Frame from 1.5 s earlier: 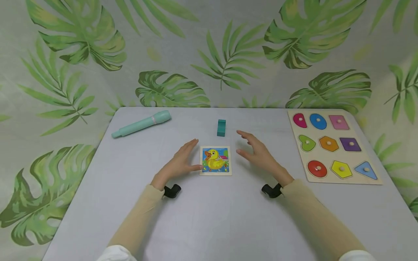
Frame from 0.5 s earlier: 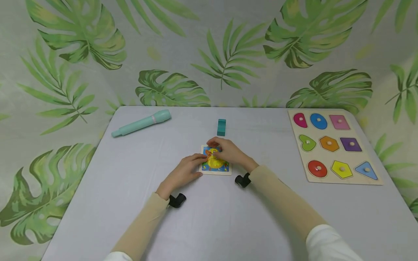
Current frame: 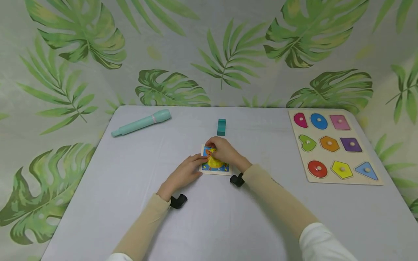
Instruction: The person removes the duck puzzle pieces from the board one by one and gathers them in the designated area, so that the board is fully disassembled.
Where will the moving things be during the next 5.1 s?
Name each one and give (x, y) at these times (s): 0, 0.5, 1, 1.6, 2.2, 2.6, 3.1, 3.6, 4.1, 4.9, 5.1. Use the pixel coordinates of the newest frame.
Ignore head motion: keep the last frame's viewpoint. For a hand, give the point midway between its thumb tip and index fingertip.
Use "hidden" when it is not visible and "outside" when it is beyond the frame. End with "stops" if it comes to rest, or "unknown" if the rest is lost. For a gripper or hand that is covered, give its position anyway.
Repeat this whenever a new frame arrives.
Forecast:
blue puzzle piece with orange beak: (207, 152) (207, 151) (213, 148) (247, 147) stops
right hand: (212, 150) (211, 150) (216, 144) (250, 142) (248, 144) (246, 143) (223, 149) stops

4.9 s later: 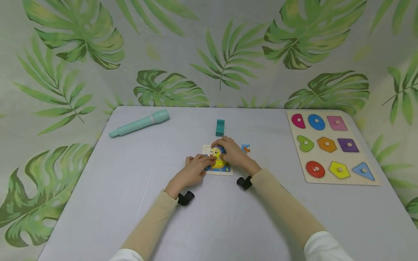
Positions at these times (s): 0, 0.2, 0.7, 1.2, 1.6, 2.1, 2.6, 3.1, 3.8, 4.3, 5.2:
duck head puzzle piece: (217, 151) (217, 151) (226, 146) (256, 148) stops
blue and green corner puzzle piece: (226, 152) (226, 152) (226, 152) (226, 152) (226, 152) (226, 152) (226, 152) (226, 152) (227, 152) (226, 151) (270, 150)
left hand: (213, 167) (214, 167) (215, 166) (215, 167) (215, 167) (217, 167) (220, 166) stops
right hand: (219, 150) (220, 149) (230, 143) (260, 144) (258, 145) (258, 147) (256, 145) (231, 153) (230, 154) (229, 149) (272, 146)

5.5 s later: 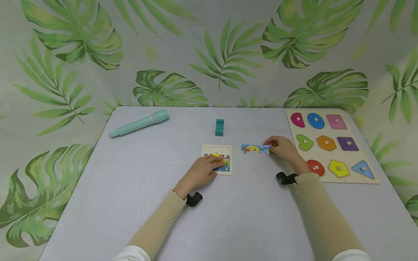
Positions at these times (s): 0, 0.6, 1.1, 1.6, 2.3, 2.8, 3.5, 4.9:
pink and yellow duck tail puzzle piece: (226, 159) (226, 159) (226, 159) (226, 159) (227, 158) (248, 157) (266, 158) (268, 159)
right hand: (269, 146) (259, 144) (234, 155) (229, 158) (231, 153) (251, 153) (270, 155) (227, 156)

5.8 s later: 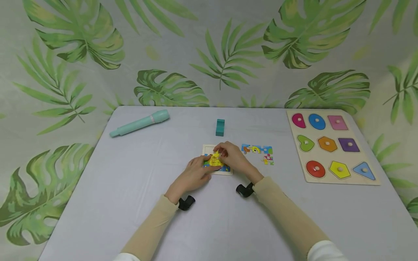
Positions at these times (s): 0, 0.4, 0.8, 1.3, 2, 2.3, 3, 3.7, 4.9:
yellow duck body puzzle piece: (216, 158) (221, 156) (243, 156) (256, 159) stops
blue and yellow duck chest puzzle piece: (208, 159) (208, 159) (208, 159) (208, 159) (208, 159) (208, 159) (208, 158) (208, 157) (245, 158)
left hand: (218, 171) (218, 170) (218, 170) (218, 170) (215, 170) (211, 170) stops
right hand: (220, 155) (224, 152) (246, 151) (259, 154) (252, 153) (232, 155) (215, 156) (214, 156) (249, 155)

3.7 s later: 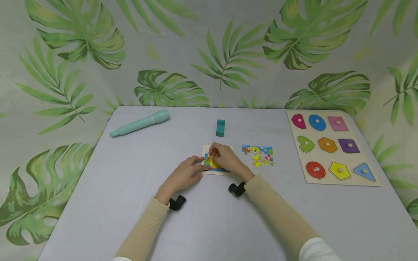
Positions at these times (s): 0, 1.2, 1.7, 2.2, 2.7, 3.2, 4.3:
blue and yellow duck chest puzzle piece: (208, 157) (245, 158) (246, 158) hidden hidden hidden (246, 158)
blue corner puzzle piece with yellow patch: (225, 170) (225, 170) (225, 170) (225, 170) (225, 168) (226, 167) (261, 171)
right hand: (214, 156) (249, 155) (250, 155) (236, 161) (228, 164) (228, 164) (263, 166)

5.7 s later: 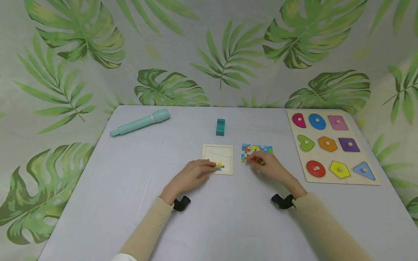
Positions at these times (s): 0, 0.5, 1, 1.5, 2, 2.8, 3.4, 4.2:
duck belly and water puzzle piece: (219, 166) (219, 166) (216, 166) (225, 164) (255, 168) (258, 171) stops
left hand: (215, 172) (208, 171) (208, 171) (208, 171) (208, 171) (208, 171) (206, 172) (202, 174)
right hand: (252, 163) (226, 163) (222, 163) (229, 160) (259, 164) (249, 161) (219, 164) (213, 162)

